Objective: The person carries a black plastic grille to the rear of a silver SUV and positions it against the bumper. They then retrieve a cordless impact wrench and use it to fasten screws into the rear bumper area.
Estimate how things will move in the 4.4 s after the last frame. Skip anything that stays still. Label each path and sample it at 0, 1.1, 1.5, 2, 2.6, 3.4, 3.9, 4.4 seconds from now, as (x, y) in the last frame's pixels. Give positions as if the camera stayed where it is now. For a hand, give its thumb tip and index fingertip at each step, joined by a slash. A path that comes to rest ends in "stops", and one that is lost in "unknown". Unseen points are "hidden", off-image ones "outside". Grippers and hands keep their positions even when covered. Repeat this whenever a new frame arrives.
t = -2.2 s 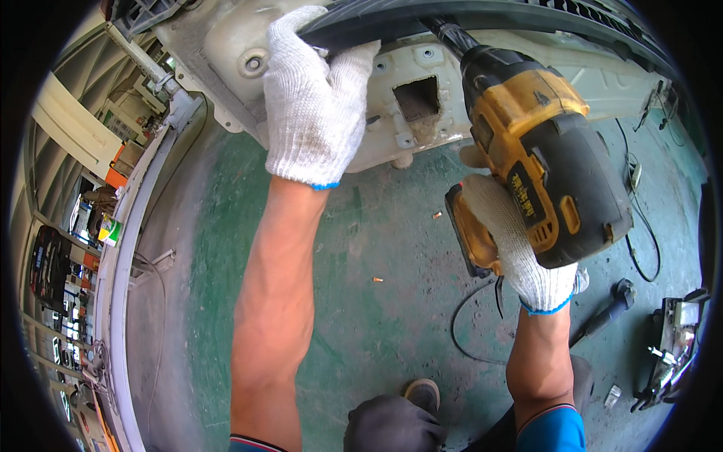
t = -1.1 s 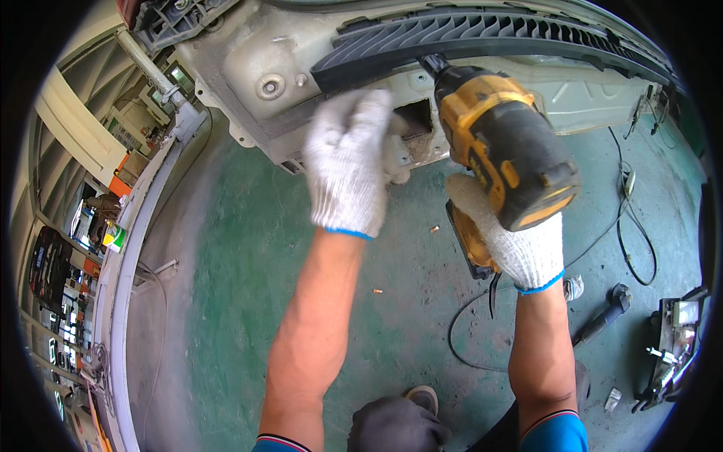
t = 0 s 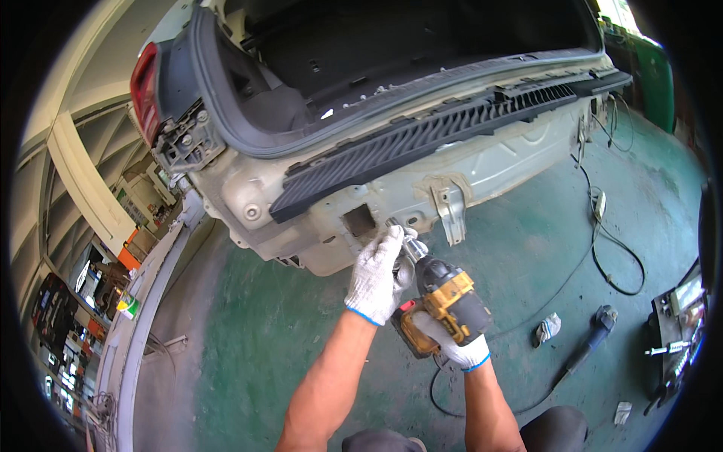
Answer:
yellow and black cordless impact wrench: (444, 301) (562, 298) (561, 306) (564, 305) (573, 236) (564, 172) (568, 166) (558, 167)
left hand: (393, 229)/(411, 236) (477, 255)/(479, 244) (497, 240)/(501, 228) (519, 248)/(519, 239) (495, 230)/(494, 217) (510, 355)/(511, 344) (519, 359)/(524, 351) (503, 343)/(508, 336)
right hand: (418, 326)/(427, 299) (544, 313)/(545, 285) (546, 332)/(542, 303) (559, 331)/(539, 306) (566, 252)/(545, 228) (546, 187)/(545, 177) (545, 175)/(545, 166) (546, 191)/(547, 157)

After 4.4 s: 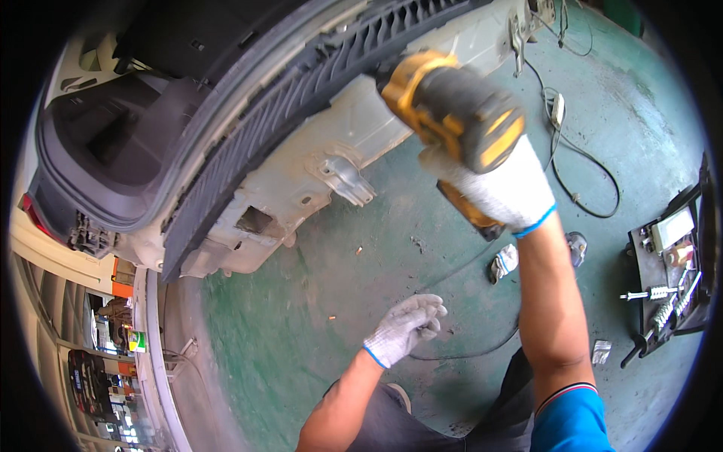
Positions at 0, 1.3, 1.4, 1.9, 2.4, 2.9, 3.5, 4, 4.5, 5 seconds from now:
yellow and black cordless impact wrench: (450, 122) (579, 225) (578, 224) (559, 233) (555, 233) (583, 169) (584, 98) (567, 51) (576, 35) (575, 33)
long black plastic grille: (322, 77) (322, 77) (322, 77) (322, 77) (322, 77) (322, 77) (322, 77) (322, 77) (395, 2) outside
left hand: (430, 314)/(438, 302) (439, 184)/(438, 166) (457, 169)/(457, 158) (473, 161)/(470, 146) (492, 171)/(487, 155) (514, 83)/(515, 70) (528, 27)/(519, 14) (509, 11)/(492, 4) outside/(479, 8) outside/(489, 3)
right hand: (434, 161)/(429, 112) (560, 246)/(566, 208) (559, 245)/(563, 208) (542, 266)/(538, 223) (539, 261)/(541, 227) (568, 207)/(554, 163) (572, 116)/(557, 85) (560, 61)/(542, 42) (567, 48)/(560, 43) (570, 59)/(567, 43)

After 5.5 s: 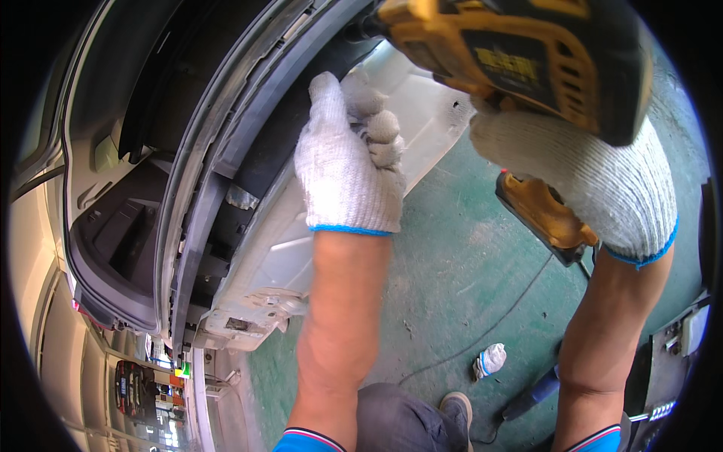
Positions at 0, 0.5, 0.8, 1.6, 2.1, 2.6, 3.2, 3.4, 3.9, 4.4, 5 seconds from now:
yellow and black cordless impact wrench: (520, 79) (507, 58) (411, 75) (589, 197) (571, 236) (566, 248) (610, 219) (615, 207) (630, 186) (646, 79) hidden
long black plastic grille: (221, 167) (216, 162) (229, 141) (235, 122) (235, 122) (235, 122) (235, 122) outside outside hidden outside
left hand: (333, 75)/(370, 77) (341, 53)/(376, 66) (346, 41)/(386, 27) (462, 233)/(464, 212) (433, 209)/(432, 189) (448, 225)/(472, 200) unknown
right hand: (524, 133)/(514, 97) (491, 126)/(474, 80) (464, 103)/(475, 103) (573, 225)/(567, 193) (560, 284)/(547, 237) (563, 299)/(540, 253) (607, 263)/(582, 220) (612, 246)/(584, 206) (624, 216)/(601, 178) (644, 92)/(618, 67) unknown

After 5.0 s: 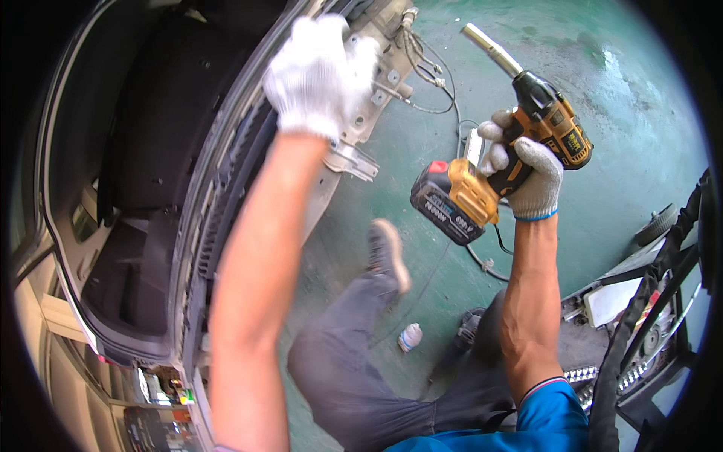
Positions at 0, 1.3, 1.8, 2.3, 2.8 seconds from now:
yellow and black cordless impact wrench: (538, 136) (418, 47) (409, 31) (402, 30) (397, 29)
long black plastic grille: (229, 203) (254, 139) stops
left hand: (368, 47)/(339, 39) (281, 46)/(324, 47) stops
right hand: (525, 146)/(503, 113) (395, 69)/(391, 63) (410, 53)/(415, 57) (407, 53)/(402, 51) (406, 50)/(394, 44)

